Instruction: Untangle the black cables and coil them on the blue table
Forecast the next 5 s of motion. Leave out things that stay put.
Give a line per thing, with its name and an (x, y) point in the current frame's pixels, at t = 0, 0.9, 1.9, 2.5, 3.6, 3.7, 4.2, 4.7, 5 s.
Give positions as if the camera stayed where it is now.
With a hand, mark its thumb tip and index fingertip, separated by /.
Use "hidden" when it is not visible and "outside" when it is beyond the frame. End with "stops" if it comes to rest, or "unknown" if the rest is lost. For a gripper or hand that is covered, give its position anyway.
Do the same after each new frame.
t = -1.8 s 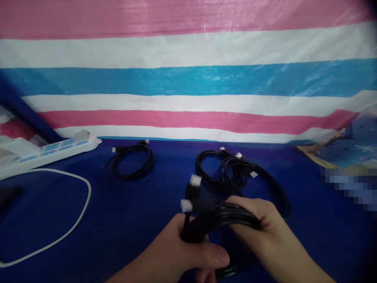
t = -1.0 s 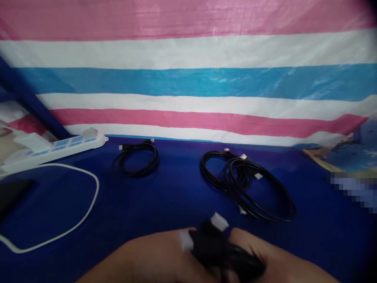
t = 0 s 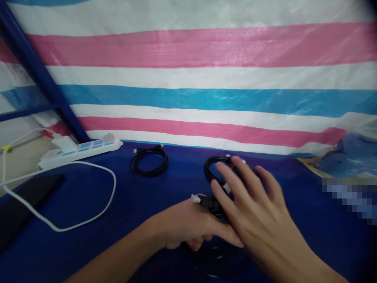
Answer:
black HDMI cable: (215, 224) (235, 226) (221, 202) (224, 214) (145, 161) (147, 160) (154, 157) stops
left hand: (249, 252)/(224, 231) (228, 228)/(222, 201) (220, 199)/(212, 192) (243, 223)/(238, 214) (154, 147)/(153, 143) (156, 147)/(155, 140) (146, 151)/(144, 142) (149, 152)/(148, 144) (149, 150)/(148, 144)
right hand: (227, 197)/(211, 185) (238, 223)/(240, 225) (219, 190)/(219, 202) (232, 166)/(236, 205) (147, 157)/(149, 157) (151, 156)/(153, 155) (168, 153)/(171, 151) (159, 152)/(159, 146) (155, 153)/(155, 148)

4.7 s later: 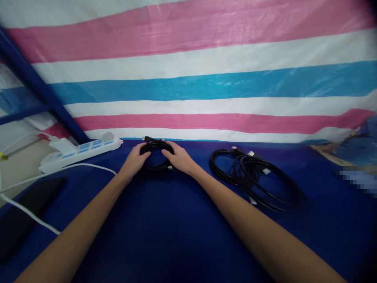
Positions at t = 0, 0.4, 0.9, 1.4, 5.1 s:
black HDMI cable: (270, 183) (270, 183) (270, 183) (277, 181) (222, 203)
left hand: (150, 150)/(148, 141) (149, 148)/(148, 141) (149, 146)/(145, 134) (214, 176)/(214, 168) (234, 215)/(232, 217)
right hand: (160, 149)/(160, 142) (156, 151)/(155, 145) (221, 172)/(207, 167) (287, 161)/(280, 159) (223, 212)/(236, 222)

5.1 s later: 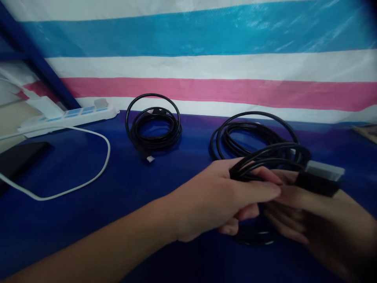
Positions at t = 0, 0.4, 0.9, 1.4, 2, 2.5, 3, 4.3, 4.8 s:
black HDMI cable: (153, 126) (153, 126) (153, 126) (153, 126) (153, 126) (153, 126) (166, 128) (156, 118) (156, 118)
black HDMI cable: (259, 173) (248, 162) (270, 184) (266, 170) (263, 161) (268, 154) outside hidden (334, 165)
left hand: (302, 186)/(290, 191) (216, 125)/(229, 135) (304, 171)/(280, 183) (227, 123)/(213, 153) (300, 139)/(297, 174) (242, 109)/(216, 100) (188, 141)/(179, 108) unknown
right hand: (262, 184)/(279, 202) (277, 171)/(262, 169) (262, 187)/(287, 216) (273, 188)/(273, 199) (271, 163)/(269, 150) (331, 157)/(297, 189) unknown

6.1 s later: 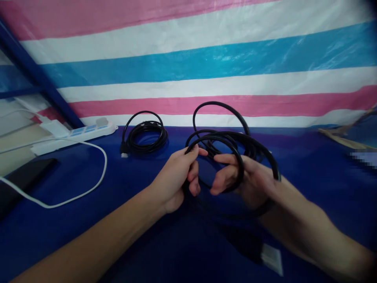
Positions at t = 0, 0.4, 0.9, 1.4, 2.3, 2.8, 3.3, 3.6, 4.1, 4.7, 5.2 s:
black HDMI cable: (231, 161) (212, 159) (225, 161) (216, 174) (223, 184) (246, 212) (229, 190) (242, 167) (250, 161) (230, 177) (246, 194)
left hand: (200, 145)/(208, 154) (189, 146)/(192, 153) (207, 153)/(201, 170) (218, 160)/(212, 166) (219, 181)/(224, 178) (277, 241)/outside unknown
right hand: (253, 167)/(216, 162) (211, 264)/(196, 199) (238, 174)/(237, 170) (228, 176)/(228, 176) (229, 196)/(224, 206) (240, 168)/(235, 153) (233, 178)/(234, 187) (263, 143)/(272, 164) (259, 143)/(268, 158) (236, 198)/(274, 234) (244, 180)/(274, 201)

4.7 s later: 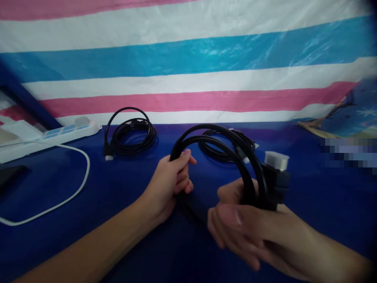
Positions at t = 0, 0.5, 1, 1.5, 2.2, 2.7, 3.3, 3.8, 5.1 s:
black HDMI cable: (219, 175) (236, 192) (214, 172) (225, 218) (216, 188) (213, 175) (203, 191) stops
left hand: (192, 146)/(194, 160) (218, 166)/(215, 168) (186, 141)/(192, 141) (231, 193)/(215, 200) (193, 147)/(200, 161) (206, 157)/(206, 150) (194, 134)/(202, 153) (180, 143)/(176, 158) (181, 139)/(181, 159)
right hand: (226, 199)/(266, 233) (233, 176)/(264, 197) (229, 155)/(235, 167) (216, 193)/(218, 206) (224, 154)/(231, 157) (223, 149)/(232, 156) (208, 177)/(213, 181) (231, 144)/(224, 177) (219, 162)/(223, 156)

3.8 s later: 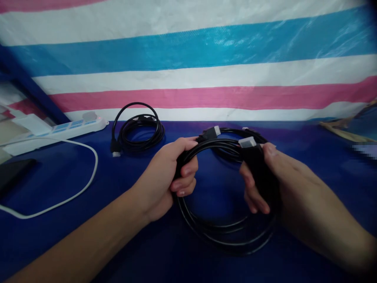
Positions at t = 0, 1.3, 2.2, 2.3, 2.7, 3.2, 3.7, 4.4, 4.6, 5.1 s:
black HDMI cable: (226, 193) (225, 194) (248, 156) (253, 149) (253, 149) (225, 170) (231, 186) (266, 182) (253, 171) (200, 128)
left hand: (197, 142)/(195, 159) (197, 138)/(199, 160) (179, 127)/(183, 145) (181, 128)/(185, 146) (227, 151)/(214, 126) (195, 131)/(194, 154) (204, 140)/(177, 152) (233, 207)/(186, 210) (237, 234)/(198, 223) (166, 121)/(143, 155)
right hand: (259, 145)/(248, 183) (241, 165)/(245, 158) (274, 132)/(280, 147) (279, 131)/(285, 141) (279, 135)/(292, 147) (237, 154)/(237, 162) unknown

